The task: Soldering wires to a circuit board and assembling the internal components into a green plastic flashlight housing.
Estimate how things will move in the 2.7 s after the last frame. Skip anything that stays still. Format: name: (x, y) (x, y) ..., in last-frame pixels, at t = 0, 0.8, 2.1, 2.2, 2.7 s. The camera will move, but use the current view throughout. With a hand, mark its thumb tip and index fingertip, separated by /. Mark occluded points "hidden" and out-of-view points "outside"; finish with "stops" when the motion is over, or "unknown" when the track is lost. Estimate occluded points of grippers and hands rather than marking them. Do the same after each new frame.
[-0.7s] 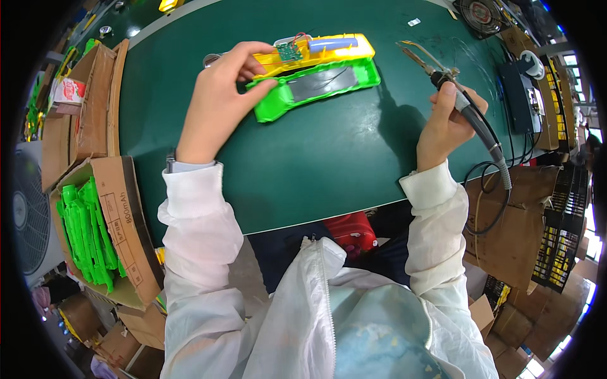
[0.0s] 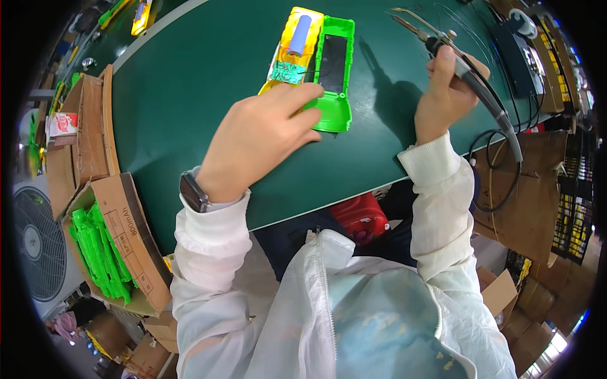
green flashlight housing half: (335, 74) (330, 65) (351, 55) stops
yellow flashlight housing half with circuit board and battery: (292, 61) (301, 97) (312, 78) stops
soldering iron: (465, 71) (447, 78) (476, 80) (469, 78) (450, 75)
silver reflector cup: (269, 99) (368, 146) stops
left hand: (310, 134)/(309, 117) (333, 114)/(335, 87) (327, 47)/(329, 44) (329, 48)/(332, 46) (338, 53)/(338, 49)
right hand: (439, 44)/(452, 50) (412, 40)/(426, 45) (469, 76)/(478, 72) (457, 75)/(468, 68) (438, 88)/(455, 69)

